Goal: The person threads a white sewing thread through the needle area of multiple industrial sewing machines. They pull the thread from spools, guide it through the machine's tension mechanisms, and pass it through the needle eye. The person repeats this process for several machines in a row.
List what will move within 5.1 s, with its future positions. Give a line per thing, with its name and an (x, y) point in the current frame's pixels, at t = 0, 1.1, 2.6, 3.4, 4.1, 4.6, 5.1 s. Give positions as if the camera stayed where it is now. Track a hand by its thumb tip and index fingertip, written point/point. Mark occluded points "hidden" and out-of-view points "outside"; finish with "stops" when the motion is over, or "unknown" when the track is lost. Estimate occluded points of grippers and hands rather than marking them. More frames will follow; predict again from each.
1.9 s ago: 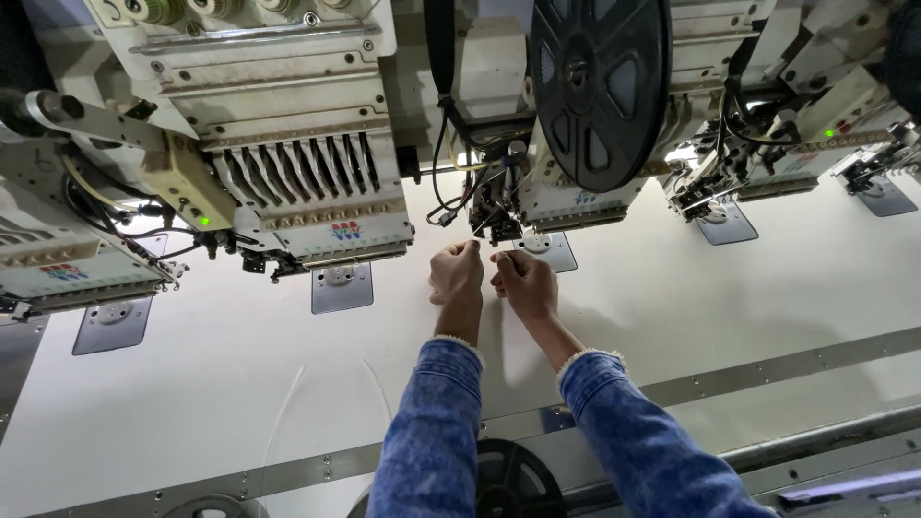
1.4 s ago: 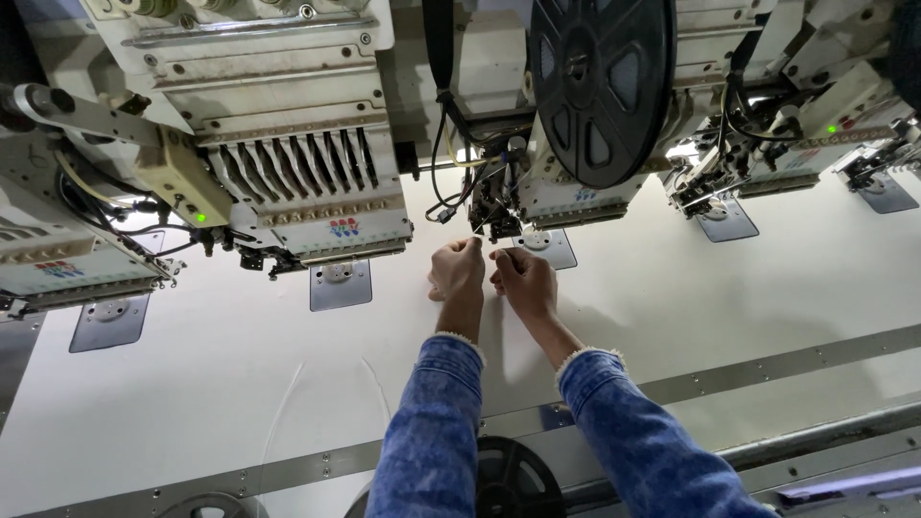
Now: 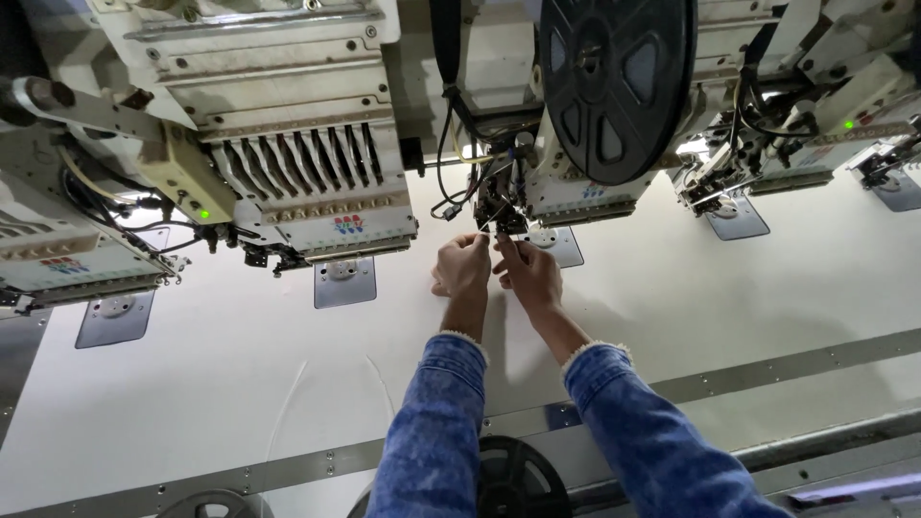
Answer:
right hand: (502, 236)/(495, 249) (501, 237)/(500, 242) (502, 254)/(505, 234) (508, 251)/(509, 229) (497, 236)/(498, 242) (500, 251)/(503, 230) (512, 241)/(504, 249)

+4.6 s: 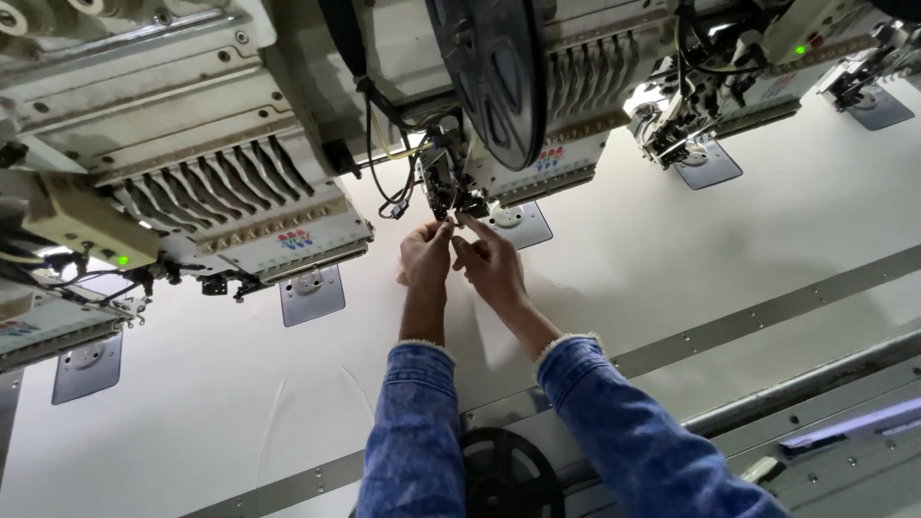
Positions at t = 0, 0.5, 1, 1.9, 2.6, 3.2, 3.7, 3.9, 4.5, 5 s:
right hand: (458, 239)/(460, 217) (471, 227)/(466, 235) (455, 226)/(458, 231) (459, 247)/(461, 213) (457, 249)/(462, 215) (466, 244)/(477, 212) (466, 241)/(474, 212) (469, 235)/(468, 214) (466, 215)/(470, 212) (472, 213)/(474, 210)

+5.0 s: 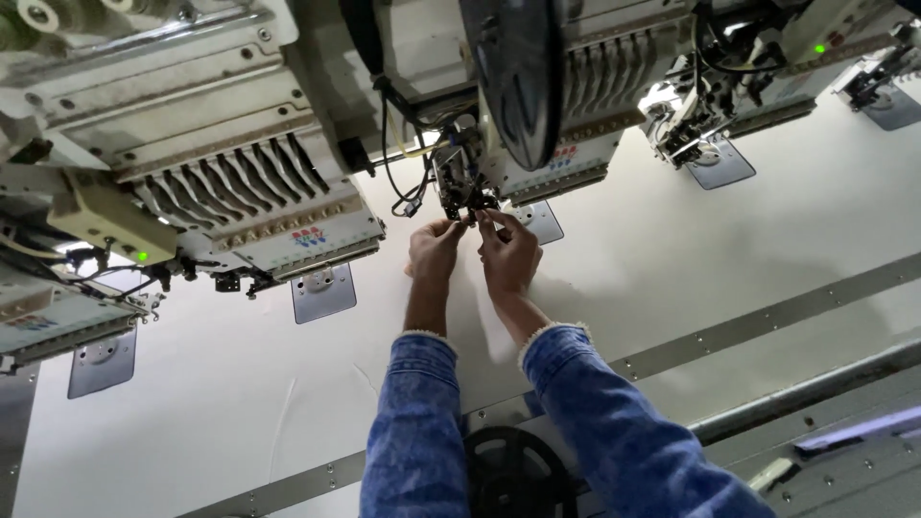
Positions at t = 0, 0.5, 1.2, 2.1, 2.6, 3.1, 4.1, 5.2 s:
black plastic spoked reel: (511, 491) (511, 491) (511, 491) (511, 491) (511, 491) (511, 491) (748, 436) outside
left hand: (471, 218)/(463, 223) (469, 235)/(467, 226) (462, 240)/(463, 229) (443, 184)/(440, 188) (363, 333)/(329, 318) (446, 326)/(395, 290) (708, 487)/(704, 456) outside
right hand: (484, 212)/(485, 209) (507, 236)/(510, 211) (505, 242)/(501, 235) (492, 256)/(492, 216) (488, 255)/(496, 232) (566, 291)/(581, 280) (782, 353)/(737, 337) outside/(772, 467)

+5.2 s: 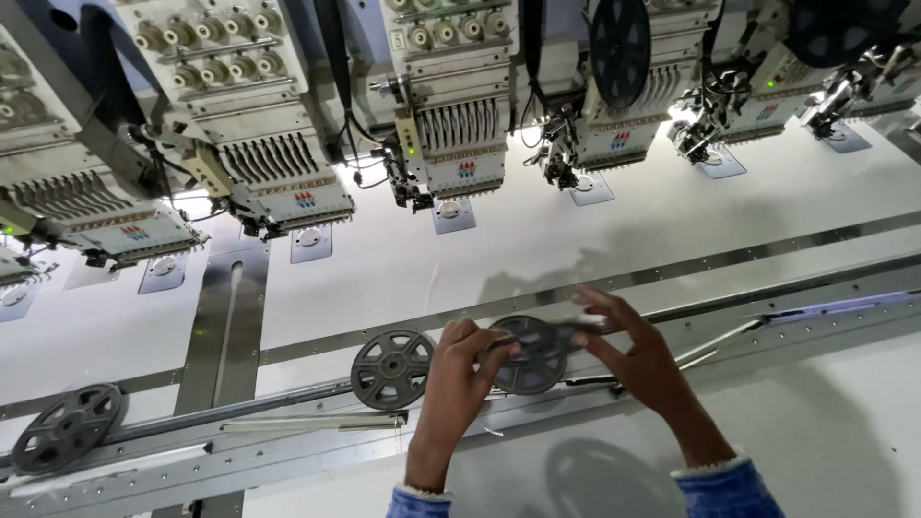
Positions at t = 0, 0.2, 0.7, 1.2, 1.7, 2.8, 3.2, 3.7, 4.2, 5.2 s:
black plastic spoked reel: (541, 331) (525, 338) (513, 321) (433, 257) (343, 99) (383, 82) stops
white thread: hidden hidden hidden hidden (417, 276) (417, 276) (408, 179) (409, 219) (423, 247) (460, 239)
left hand: (515, 348)/(514, 337) (508, 348)/(506, 336) (445, 335)/(457, 333) (410, 252)/(424, 249) (325, 91)/(347, 105) (379, 78)/(363, 71) (416, 175)/(416, 174) (400, 175)/(406, 173) (424, 220)/(431, 215) (439, 230)/(441, 225)
right hand: (579, 342)/(577, 295) (550, 347)/(545, 330) (561, 311)/(561, 297) (474, 221)/(485, 236) (366, 81)/(367, 87) (376, 150)/(402, 125) (410, 181)/(410, 166) (402, 242)/(401, 233) (430, 247)/(421, 243) (470, 243)/(463, 243)

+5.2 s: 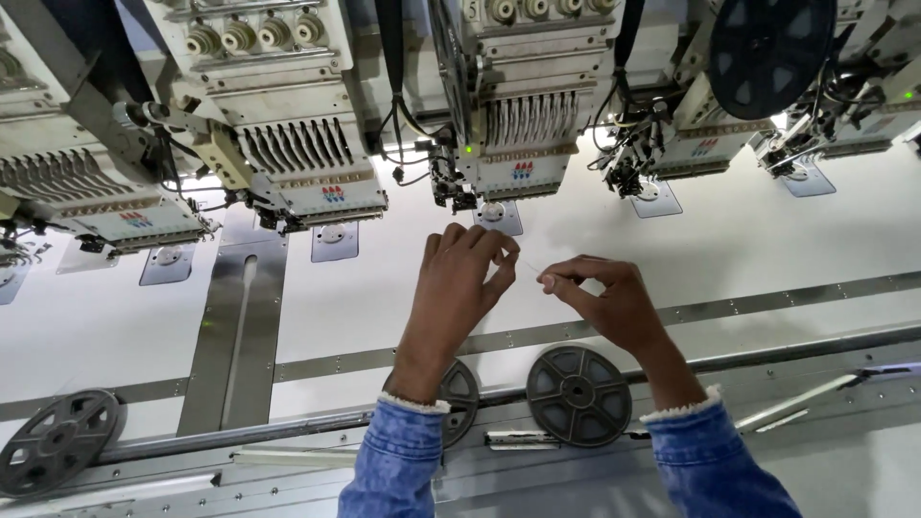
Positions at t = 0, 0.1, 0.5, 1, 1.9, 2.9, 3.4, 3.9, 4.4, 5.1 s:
white thread: (528, 268) (531, 269) (534, 268) (542, 268) (549, 264) (556, 273) (561, 294) (552, 296) (559, 300) (562, 310)
left hand: (511, 261)/(513, 255) (513, 267)/(514, 259) (531, 270)/(532, 265) (548, 273)/(541, 268) (555, 272)/(547, 264) (564, 301)/(562, 286) (561, 300)/(560, 289) (554, 306)/(551, 303) (565, 310)/(559, 306) (565, 320)/(565, 311)
right hand: (546, 279)/(537, 277) (552, 278)/(543, 275) (539, 276)/(533, 264) (556, 275)/(546, 266) (555, 274)/(554, 261) (564, 295)/(561, 300) (577, 295)/(566, 299) (572, 300)/(562, 290) (572, 309)/(567, 300) (570, 317)/(570, 312)

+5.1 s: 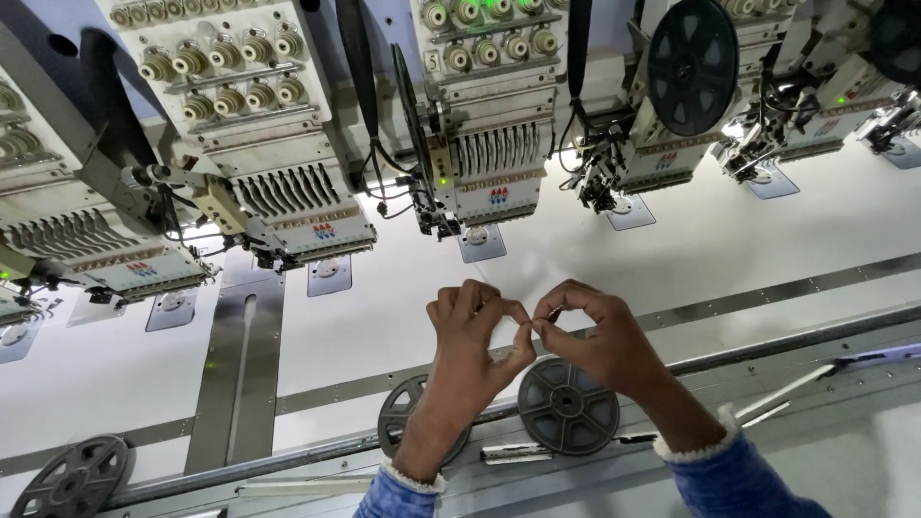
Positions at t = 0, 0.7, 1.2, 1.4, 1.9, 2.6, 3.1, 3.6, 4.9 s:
white thread: (531, 322) (528, 269) (505, 291) (504, 291) (478, 292) (431, 251) (423, 243) (421, 237) (425, 232)
left hand: (527, 330)/(526, 321) (521, 275)/(521, 261) (496, 298)/(499, 292) (495, 299)/(499, 292) (470, 285)/(469, 290) (420, 253)/(422, 258) (413, 246)/(418, 250) stops
right hand: (534, 327)/(535, 323) (512, 445)/(510, 436) (518, 298)/(507, 284) (508, 301)/(507, 293) (492, 294)/(484, 301) (435, 250)/(438, 255) (433, 251)/(436, 250) (439, 249)/(443, 260) (438, 260)/(435, 263)

